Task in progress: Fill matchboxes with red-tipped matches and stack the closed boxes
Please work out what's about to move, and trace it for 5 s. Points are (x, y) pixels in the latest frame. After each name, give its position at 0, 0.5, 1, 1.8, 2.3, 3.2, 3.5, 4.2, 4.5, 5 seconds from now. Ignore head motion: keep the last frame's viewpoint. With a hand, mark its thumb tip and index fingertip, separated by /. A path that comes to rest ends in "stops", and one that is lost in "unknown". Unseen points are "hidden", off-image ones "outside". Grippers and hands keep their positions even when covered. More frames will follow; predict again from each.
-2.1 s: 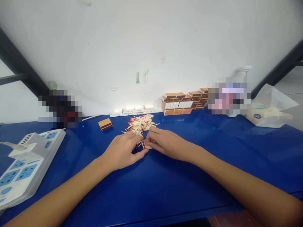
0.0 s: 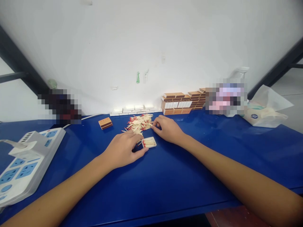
red-tipped match: (152, 125) (156, 125) (157, 122) (149, 140) stops
right hand: (153, 127)/(155, 127) (158, 127)/(160, 128) (161, 124)/(163, 126) (155, 141)/(153, 140) (156, 141)/(160, 141) (155, 140)/(158, 141) (153, 142)/(155, 143) stops

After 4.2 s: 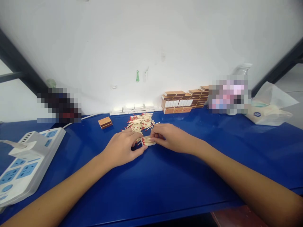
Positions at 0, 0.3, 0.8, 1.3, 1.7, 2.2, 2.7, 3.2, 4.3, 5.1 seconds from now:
right hand: (153, 139)/(155, 141) (152, 140)/(154, 142) (152, 140)/(154, 142) (152, 139)/(154, 142) (152, 139)/(155, 141) (155, 140)/(158, 140) (154, 139)/(157, 141) (151, 139)/(152, 141) (157, 127)/(159, 130) (157, 128)/(159, 129)

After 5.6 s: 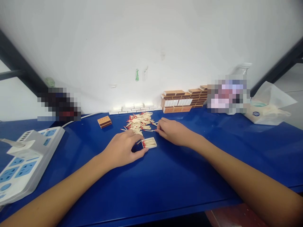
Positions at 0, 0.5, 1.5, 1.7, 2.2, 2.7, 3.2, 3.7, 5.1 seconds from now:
red-tipped match: (154, 131) (151, 137) (142, 131) (143, 128) (146, 141) hidden hidden hidden hidden
red-tipped match: hidden hidden hidden hidden hidden (147, 131) (147, 140) hidden hidden
red-tipped match: hidden hidden hidden hidden hidden hidden hidden (154, 123) (146, 142)
left hand: (146, 149)/(143, 141) (146, 148)/(143, 142) (138, 127)/(136, 132) (142, 128)/(141, 132) (149, 151)/(144, 140) (148, 149)/(143, 143) (147, 147)/(142, 142) (148, 149)/(144, 143) (147, 147)/(143, 143)
right hand: (158, 129)/(160, 132) (153, 138)/(155, 139) (145, 135)/(147, 138) (144, 128)/(144, 130) (148, 141)/(149, 142) (150, 131)/(152, 132) (150, 138)/(153, 141) (156, 124)/(159, 126) (148, 143)/(151, 143)

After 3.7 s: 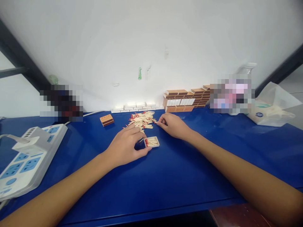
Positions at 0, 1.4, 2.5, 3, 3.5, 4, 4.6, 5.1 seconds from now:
red-tipped match: (156, 122) (148, 141) hidden hidden hidden hidden hidden hidden
red-tipped match: hidden hidden hidden (158, 121) (156, 123) (150, 137) hidden hidden
red-tipped match: hidden hidden hidden hidden hidden hidden (158, 124) (150, 135)
right hand: (158, 123)/(161, 125) (150, 141)/(153, 142) (162, 123)/(162, 125) (163, 121)/(163, 123) (159, 123)/(161, 125) (153, 134)/(157, 137) (159, 123)/(161, 124) (154, 132)/(157, 135)

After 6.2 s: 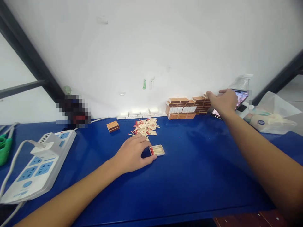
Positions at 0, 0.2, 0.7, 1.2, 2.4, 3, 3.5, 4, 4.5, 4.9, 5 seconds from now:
white matchbox tray: (157, 151) (157, 151) (156, 151) (157, 149) (157, 149) (163, 133) (164, 132) (165, 132) (162, 131) (160, 129) hidden
orange matchbox sleeve: (209, 95) (208, 96) (208, 97) (162, 127) (150, 133) (150, 132) (151, 133) (152, 133) (153, 132) stops
left hand: (156, 157)/(151, 151) (156, 157)/(151, 151) (156, 156)/(151, 150) (157, 149)/(152, 130) (148, 140)/(145, 130) (147, 140)/(143, 129) (148, 140)/(147, 128) (148, 139)/(149, 127) (149, 139)/(148, 128) stops
right hand: (208, 94)/(217, 93) (204, 98)/(211, 99) (203, 97)/(212, 99) (157, 136)/(166, 130) (162, 156)/(157, 142) (166, 138)/(162, 131) (168, 135)/(160, 127) (169, 134)/(161, 127) (165, 133)/(161, 126) (161, 138)/(156, 123) (159, 141)/(154, 125)

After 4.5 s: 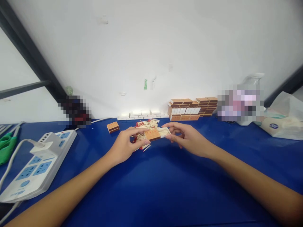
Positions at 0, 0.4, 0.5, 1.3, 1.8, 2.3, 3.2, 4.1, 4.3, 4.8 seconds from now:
orange matchbox sleeve: (152, 134) (153, 133) (154, 135) (114, 124) (112, 124) (109, 124) stops
white matchbox tray: hidden hidden hidden hidden hidden hidden hidden (155, 133) (154, 155) (157, 154)
left hand: (149, 141)/(149, 129) (150, 141)/(149, 130) (151, 142)/(150, 130) (113, 128)/(110, 124) (114, 130)/(110, 122) (113, 131)/(112, 121) (132, 131)/(129, 132) (144, 142)/(141, 132) (155, 163)/(148, 151) (155, 161)/(152, 153)
right hand: (166, 135)/(162, 128) (161, 140)/(157, 124) (159, 144)/(155, 126) (164, 137)/(161, 132) (164, 138)/(162, 136) (167, 136)/(166, 135) (189, 106)/(189, 108) (162, 134)/(161, 136) (158, 158)/(161, 161) (154, 135)/(156, 132)

